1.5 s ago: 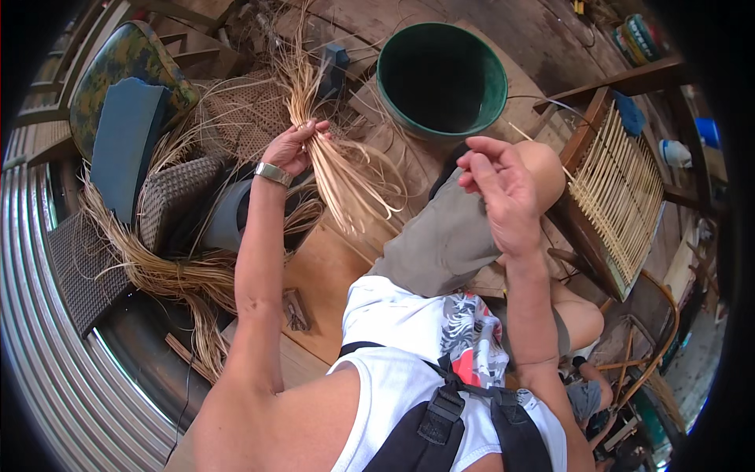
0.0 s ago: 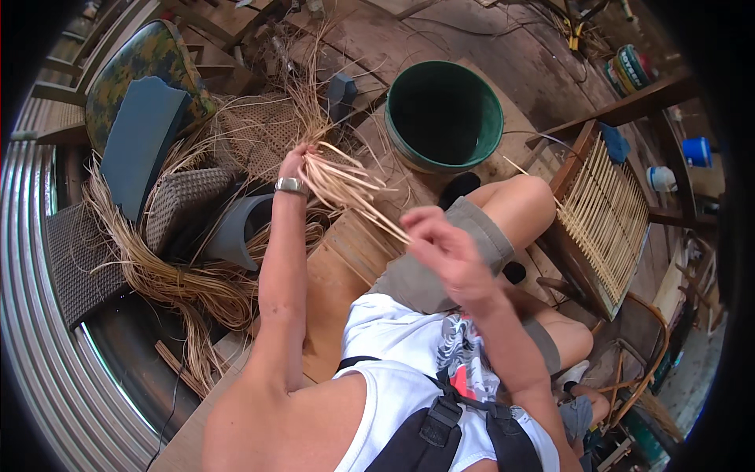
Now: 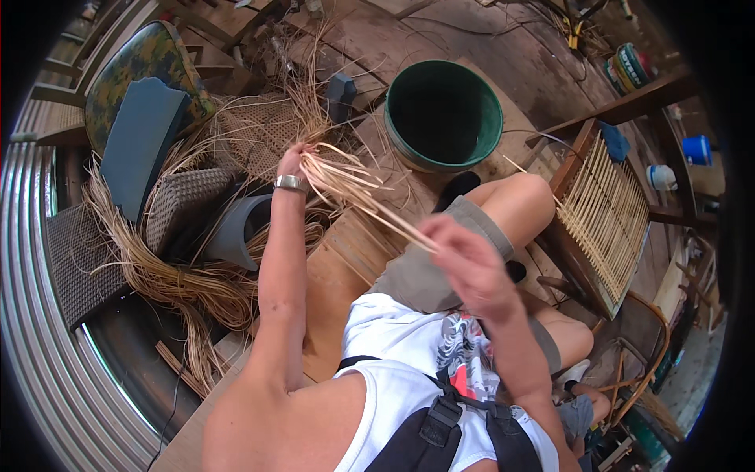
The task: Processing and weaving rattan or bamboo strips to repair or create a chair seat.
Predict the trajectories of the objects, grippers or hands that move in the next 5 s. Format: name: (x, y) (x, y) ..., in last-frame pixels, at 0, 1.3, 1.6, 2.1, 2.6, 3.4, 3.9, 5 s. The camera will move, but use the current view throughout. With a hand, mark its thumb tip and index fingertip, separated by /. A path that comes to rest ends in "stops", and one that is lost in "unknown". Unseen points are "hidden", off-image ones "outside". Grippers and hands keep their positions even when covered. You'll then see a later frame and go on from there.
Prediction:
thin bundle of tan rattan strips: (310, 159) (354, 188) stops
single long rattan strip: (399, 224) (477, 161) (472, 128) (501, 171) (469, 182) (493, 193) (526, 199) (531, 223)
left hand: (297, 141)/(302, 147) (289, 75)/(289, 74) (197, 36)/(189, 32) (519, 184)/(522, 184) (321, 93)/(331, 92) (324, 76)/(326, 76) (254, 9)/(259, 4) (520, 182)/(519, 179)
right hand: (437, 253)/(433, 252) (600, 267)/(597, 274) (622, 265)/(615, 266) (527, 227)/(519, 224) (593, 293)/(594, 297) (617, 331)/(616, 333) (604, 339)/(603, 342) (540, 280)/(537, 279)

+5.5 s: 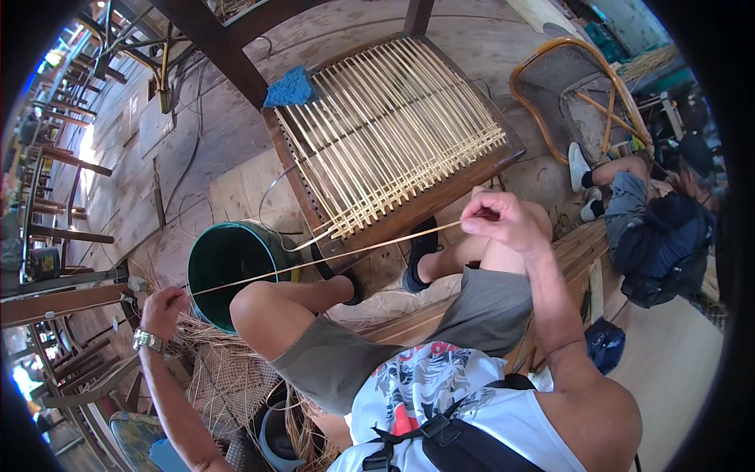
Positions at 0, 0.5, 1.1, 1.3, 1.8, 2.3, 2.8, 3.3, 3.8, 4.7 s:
single long rattan strip: (324, 260) (336, 222) (337, 255) (318, 231) (406, 184) (335, 193) (210, 338) (186, 333) (216, 348) (208, 337)
left hand: (183, 301)/(180, 297) (132, 262)/(119, 251) (297, 237)/(301, 230) (237, 206)/(240, 203) (271, 231)/(268, 233) (388, 210)/(396, 192) (47, 325)/(47, 317) (299, 411)/(301, 406) (300, 471)/outside outside
right hand: (463, 225)/(465, 224) (423, 229)/(425, 234) (391, 272)/(395, 277) (404, 250)/(406, 253) (528, 120)/(532, 125) (450, 251)/(448, 234) (399, 304)/(394, 308) (318, 364)/(314, 366) (279, 352)/(279, 353) (279, 337)/(276, 337)

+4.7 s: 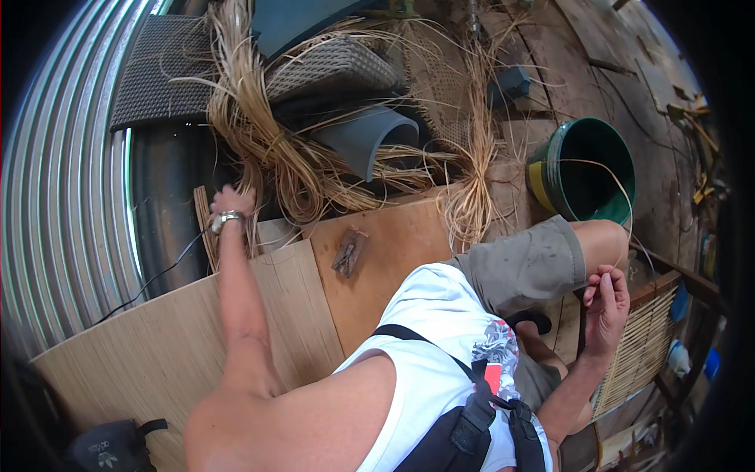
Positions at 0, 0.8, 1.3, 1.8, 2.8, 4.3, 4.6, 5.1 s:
single long rattan strip: (616, 179) (603, 159) hidden hidden hidden hidden hidden hidden
long loose bundle of pale rattan strips: (248, 177) (267, 172) (304, 175) (306, 183) (221, 184) (588, 67) (505, 137) (534, 37)
left hand: (250, 192)/(232, 192) (267, 181)/(265, 178) (333, 180)/(321, 172) (336, 187)/(327, 180) (215, 154)/(213, 155) (547, 92)/(541, 83) (492, 145)/(484, 138) (493, 44)/(503, 29)
right hand: (607, 276)/(603, 267) (586, 235)/(587, 216) (517, 194)/(515, 184) (364, 235)/(372, 195) (326, 306)/(304, 258) (671, 327)/(669, 315) (668, 322)/(665, 311) (628, 157)/(661, 130)

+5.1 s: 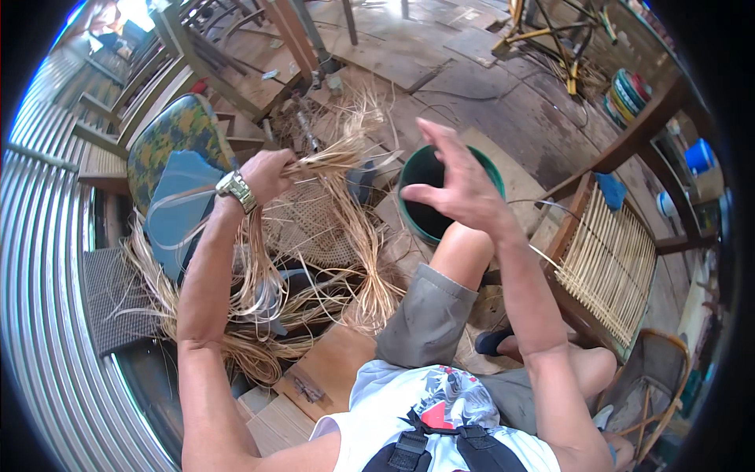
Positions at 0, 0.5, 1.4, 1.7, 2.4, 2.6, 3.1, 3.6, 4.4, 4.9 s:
long loose bundle of pale rattan strips: (295, 168) (323, 186) (405, 193) (388, 199) (492, 121) (501, 123) (516, 130) (528, 145) (579, 136) (554, 149)
thick looped bundle of brown rattan strips: (236, 348) (236, 348) (236, 348) (236, 348) (226, 334) (215, 321) (221, 327) (204, 335) (204, 335) (197, 326)
tied bundle of yellowish rattan strips: hidden hidden (193, 348) (193, 348) (193, 348) (193, 348) (193, 348) (193, 348) (193, 348) (217, 363)
left hand: (291, 184)/(291, 166) (302, 238)/(298, 223) (396, 279)/(393, 263) (358, 290)/(326, 261) (264, 367)/(256, 367) (278, 345)/(288, 341) (279, 338)/(286, 338) (279, 381)/(257, 387) (279, 361)/(275, 355) (241, 365)/(243, 362)
right hand: (410, 183)/(424, 124) (386, 127)/(361, 120) (456, 72)/(436, 52) (441, 88)/(436, 80) (530, 129)/(529, 116) (532, 133)/(528, 120) (530, 138)/(531, 125) (545, 145)/(554, 132) (542, 138)/(537, 137) (544, 138)/(534, 138)

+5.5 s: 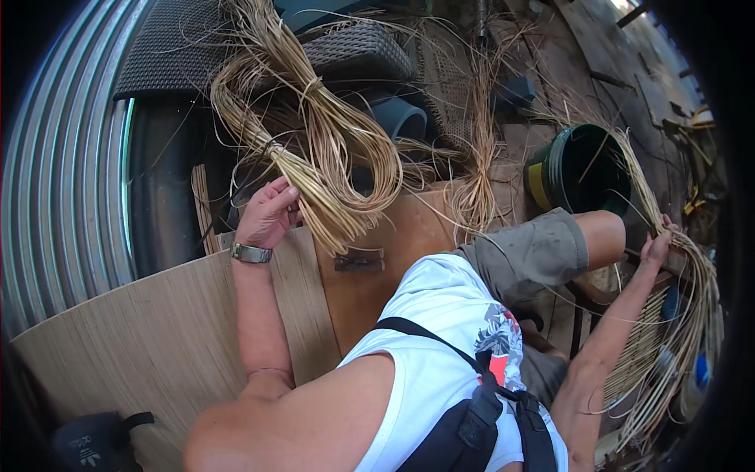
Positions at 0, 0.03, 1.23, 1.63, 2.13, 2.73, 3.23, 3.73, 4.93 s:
left hand: (294, 186)/(308, 175) (294, 186)/(308, 175) (289, 206)/(286, 202) (294, 229)/(290, 228) (298, 221)/(303, 218) (306, 210)/(304, 213) (301, 199)/(298, 207) (286, 211)/(286, 215) (288, 208)/(289, 210)

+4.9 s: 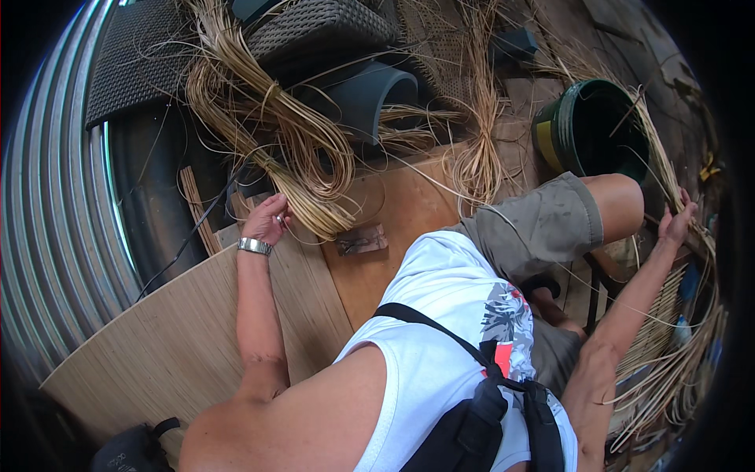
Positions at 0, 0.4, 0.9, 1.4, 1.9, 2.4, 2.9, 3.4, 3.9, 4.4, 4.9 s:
long loose bundle of pale rattan strips: (685, 219) (684, 219) (684, 221) (685, 220) (699, 194) (696, 196) (691, 216) (718, 206) (626, 106) (578, 98) (578, 86)
tied bundle of yellowish rattan strips: (263, 158) (263, 158) (263, 158) (263, 158) (258, 168) (157, 173) (167, 199) (228, 157) stops
left hand: (282, 195)/(284, 197) (283, 199)/(283, 199) (281, 196)/(279, 192) (280, 192)/(282, 193) (272, 178)/(280, 178) (173, 164)/(182, 166) (179, 179)/(191, 189) (320, 183)/(316, 176) (580, 11)/(617, 97) (567, 126)/(567, 117) (574, 120)/(568, 81)
right hand: (695, 205)/(684, 186) (695, 205)/(683, 186) (694, 208)/(683, 187) (696, 208)/(685, 187) (701, 179)/(690, 164) (702, 183)/(691, 169) (698, 206)/(687, 184) unknown

